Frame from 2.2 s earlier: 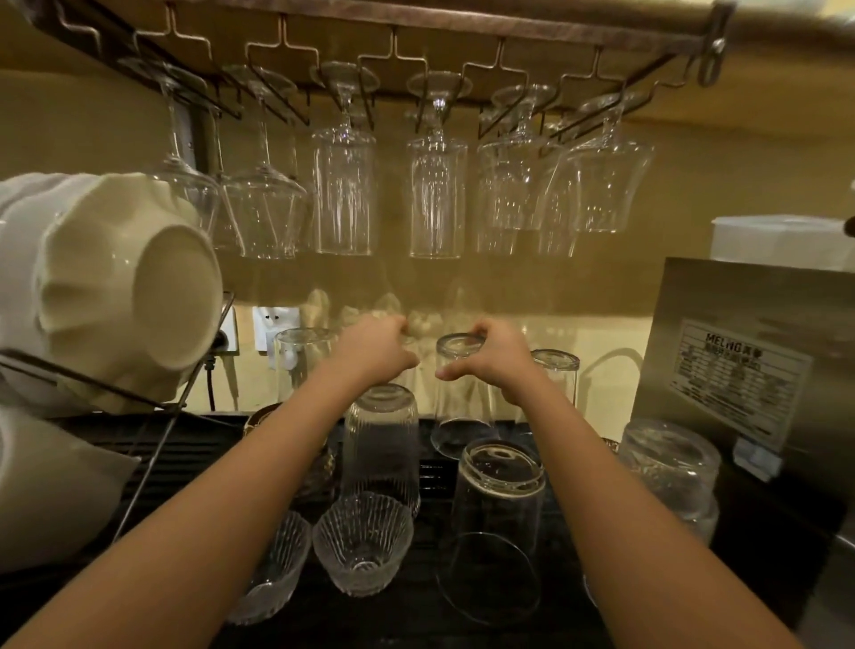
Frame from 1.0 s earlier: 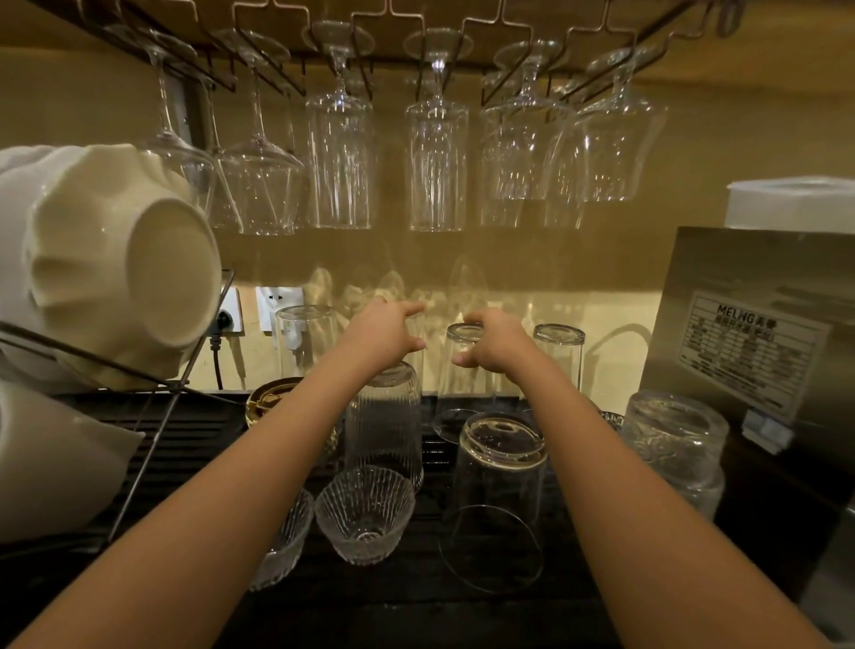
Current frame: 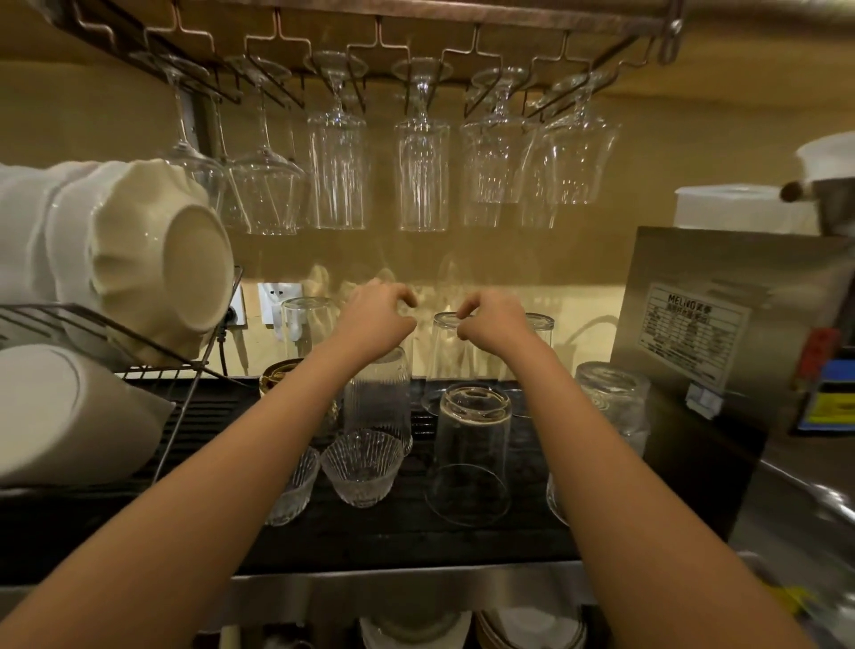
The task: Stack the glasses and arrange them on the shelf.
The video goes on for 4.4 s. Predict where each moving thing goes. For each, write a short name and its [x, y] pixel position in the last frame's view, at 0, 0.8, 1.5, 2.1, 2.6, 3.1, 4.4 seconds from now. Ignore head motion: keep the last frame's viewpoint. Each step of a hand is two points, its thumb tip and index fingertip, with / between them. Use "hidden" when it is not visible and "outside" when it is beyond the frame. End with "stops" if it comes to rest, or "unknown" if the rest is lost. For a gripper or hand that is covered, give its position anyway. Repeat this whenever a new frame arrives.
stack of embossed glasses: [609, 422] [609, 422] [597, 447] [645, 362] [640, 288] [456, 280] [226, 363]
wide clear tumbler: [470, 452] [470, 452] [489, 463] [549, 467] [544, 460] stops
left hand: [411, 316]/[416, 301] [498, 391]/[495, 382] [521, 464]/[514, 377] [587, 460]/[549, 375] [584, 390]/[542, 324] [452, 358]/[432, 294] [263, 397]/[237, 322]
right hand: [465, 326]/[456, 319] [573, 371]/[583, 340] [549, 426]/[602, 391] [592, 358]/[647, 297] [581, 317]/[634, 231] [394, 307]/[457, 223] [274, 385]/[295, 373]

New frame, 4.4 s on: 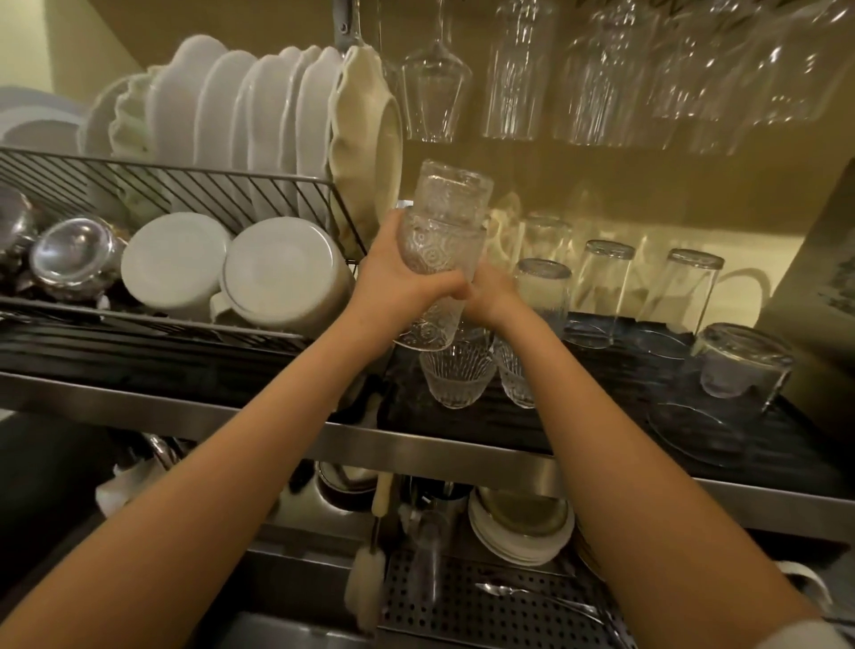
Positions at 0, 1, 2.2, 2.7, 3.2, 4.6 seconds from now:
stack of embossed glasses: [438, 254] [489, 243] [551, 269] [534, 261] [480, 231] [460, 293]
amber-bottomed glass: hidden [575, 166] [635, 353] stops
left hand: [469, 290]/[436, 219] [535, 287]/[496, 211] [608, 297]/[554, 242] [590, 282]/[539, 227] [521, 256]/[483, 200] [491, 319]/[447, 273]
right hand: [435, 290]/[453, 281] [526, 187]/[569, 149] [577, 326]/[625, 304] [586, 306]/[608, 289] [527, 270]/[547, 241] [517, 286]/[551, 257]

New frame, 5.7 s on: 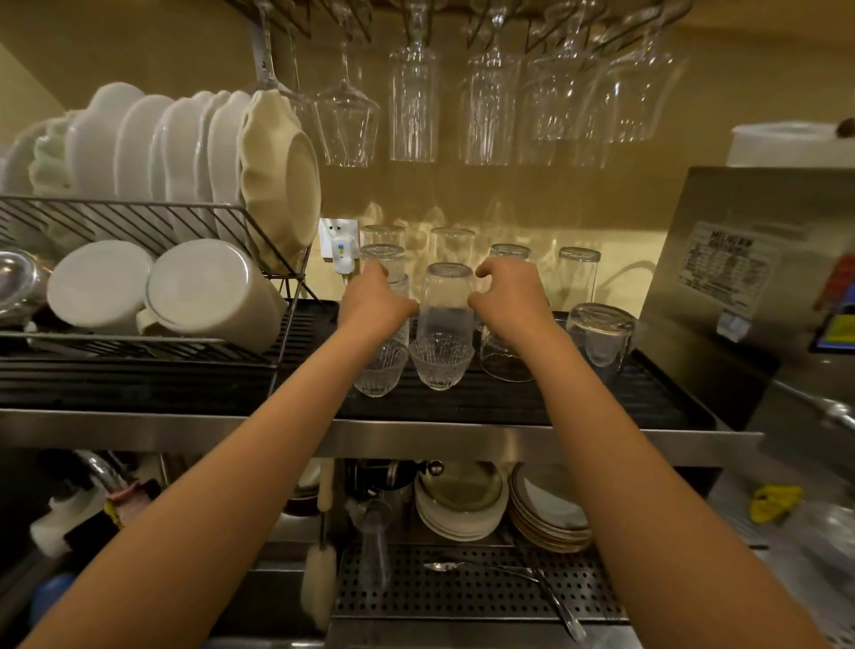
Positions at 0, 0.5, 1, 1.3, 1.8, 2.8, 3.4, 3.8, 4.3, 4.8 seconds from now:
amber-bottomed glass: [505, 351] [529, 336] [526, 334] [524, 340] [541, 349] [530, 357] stops
wide clear tumbler: [594, 348] [583, 359] [587, 354] [613, 281] [548, 279] [516, 301] [513, 301] [514, 300] [519, 305] [525, 309]
left hand: [414, 302]/[388, 274] [528, 318]/[503, 285] [544, 330]/[513, 281] [549, 335]/[515, 289] [574, 358]/[541, 298] [481, 314]/[463, 256] [478, 312]/[464, 253] [475, 298]/[467, 255] [563, 289]/[558, 290] [574, 302]/[568, 311]
right hand: [478, 290]/[479, 269] [565, 312]/[578, 294] [560, 337]/[588, 298] [581, 264]/[618, 228] [516, 274]/[549, 241] [506, 309]/[507, 280] [498, 299]/[512, 270] [503, 288]/[514, 271] [579, 294]/[578, 279] [575, 331]/[603, 302]

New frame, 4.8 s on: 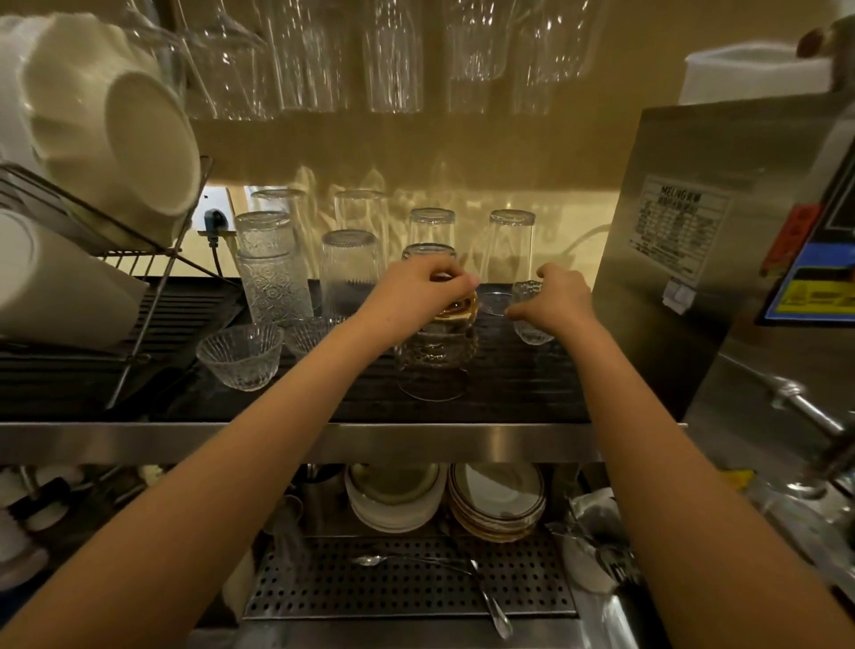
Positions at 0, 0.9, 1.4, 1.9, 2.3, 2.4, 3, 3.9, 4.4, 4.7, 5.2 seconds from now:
amber-bottomed glass: [438, 341] [476, 336] [506, 317] [519, 299] [518, 297] [519, 296] [517, 289] stops
small ribbed glass bowl: [309, 337] [309, 337] [309, 337] [309, 337] [309, 337] [309, 337] [309, 337] [309, 337] [309, 337] [309, 337] [330, 347]
small ribbed glass bowl: [533, 314] [546, 301] [582, 243] [595, 236] [591, 244] [590, 245] [532, 295] [474, 339] [498, 348] stops
left hand: [479, 274]/[476, 285] [506, 341]/[478, 261] [539, 326]/[511, 263] [555, 301]/[526, 258] [549, 298]/[525, 256] [539, 299]/[523, 251] [484, 333]/[498, 274] [474, 379]/[456, 318] [347, 327]/[358, 309] [277, 335]/[258, 301] [279, 366]/[253, 305]
right hand: [501, 307]/[538, 272] [512, 299]/[553, 263] [547, 252]/[597, 203] [560, 245]/[611, 193] [555, 253]/[605, 204] [551, 254]/[603, 204] [498, 306]/[542, 250] [438, 346]/[498, 292] [402, 317]/[416, 274] [304, 337]/[332, 298] [292, 340]/[354, 308]

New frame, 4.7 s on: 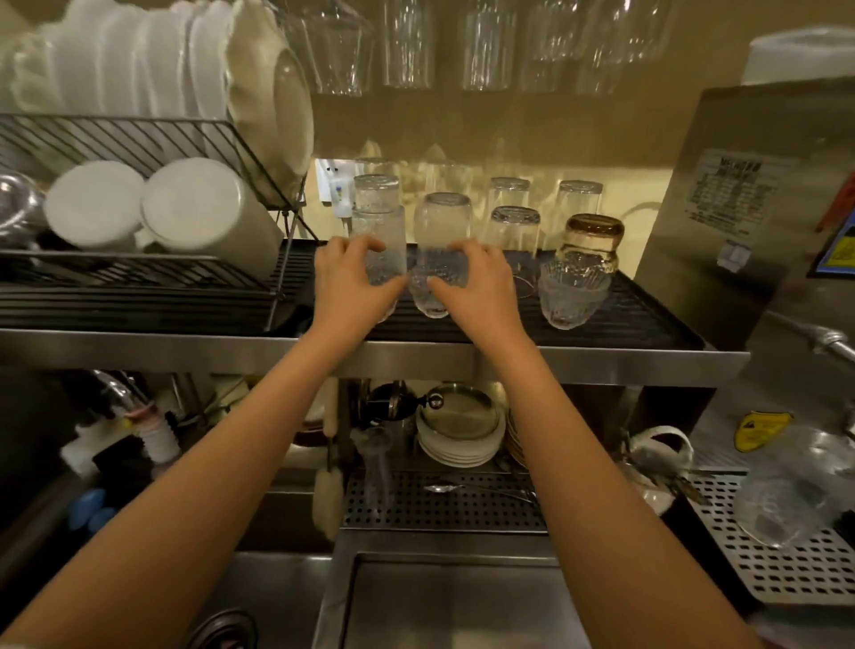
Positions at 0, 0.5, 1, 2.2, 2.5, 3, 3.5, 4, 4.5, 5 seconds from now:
small ribbed glass bowl: [436, 289] [435, 290] [435, 246] [374, 279] [378, 271] [372, 286] [373, 296] [377, 307] [378, 305] [382, 300]
left hand: [402, 275]/[382, 248] [400, 302]/[367, 255] [404, 305]/[373, 259] [389, 317]/[383, 278] [384, 289]/[369, 263] [366, 267]/[352, 250] [389, 290]/[373, 247] [382, 276]/[373, 243] [380, 282]/[372, 252] [393, 287]/[392, 255]
right hand: [427, 276]/[445, 246] [410, 281]/[453, 259] [407, 245]/[467, 229] [338, 276]/[367, 238] [356, 247]/[379, 228] [368, 303]/[383, 267] [354, 332]/[373, 297] [354, 306]/[374, 293] [356, 303]/[379, 289] [381, 305]/[408, 278]

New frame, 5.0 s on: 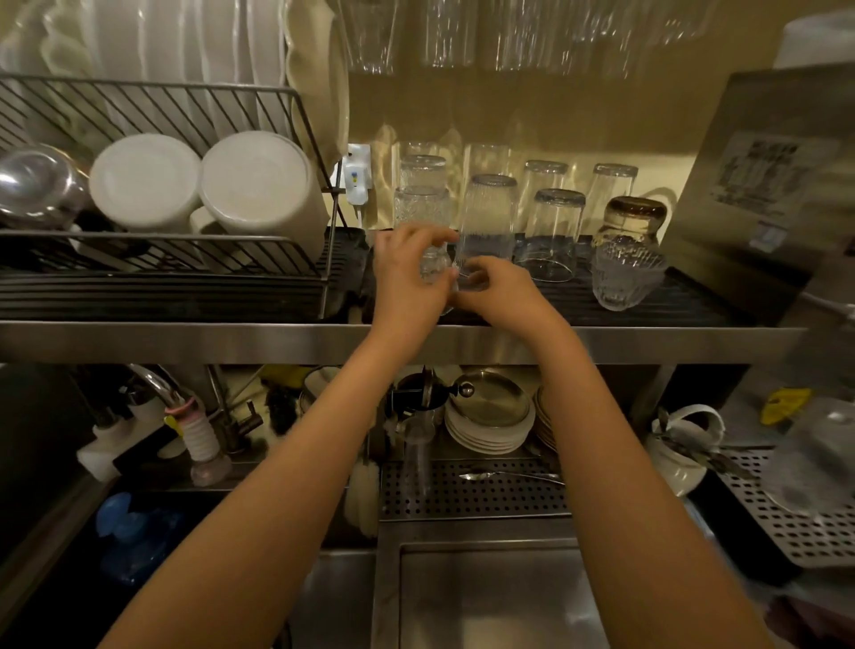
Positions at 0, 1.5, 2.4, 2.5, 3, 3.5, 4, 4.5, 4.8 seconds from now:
small ribbed glass bowl: [436, 274] [413, 278] [413, 278] [413, 278] [413, 278] [413, 278] [431, 279] stops
small ribbed glass bowl: [438, 284] [418, 287] [418, 287] [418, 287] [418, 287] [418, 287] [436, 289] stops
small ribbed glass bowl: [625, 277] [622, 271] [544, 255] [540, 258] [539, 279] [532, 287] [502, 278] stops
left hand: [458, 269]/[456, 236] [636, 294]/[596, 261] [543, 240]/[526, 210] [545, 246]/[528, 212] [558, 282]/[541, 235] [499, 238]/[498, 202] [459, 304]/[412, 223] [465, 302]/[422, 224] [463, 303]/[421, 224]
right hand: [441, 288]/[460, 262] [609, 236]/[619, 228] [537, 292]/[536, 252] [529, 301]/[527, 259] [512, 317]/[528, 279] [510, 287]/[524, 267] [478, 280]/[504, 263] stops

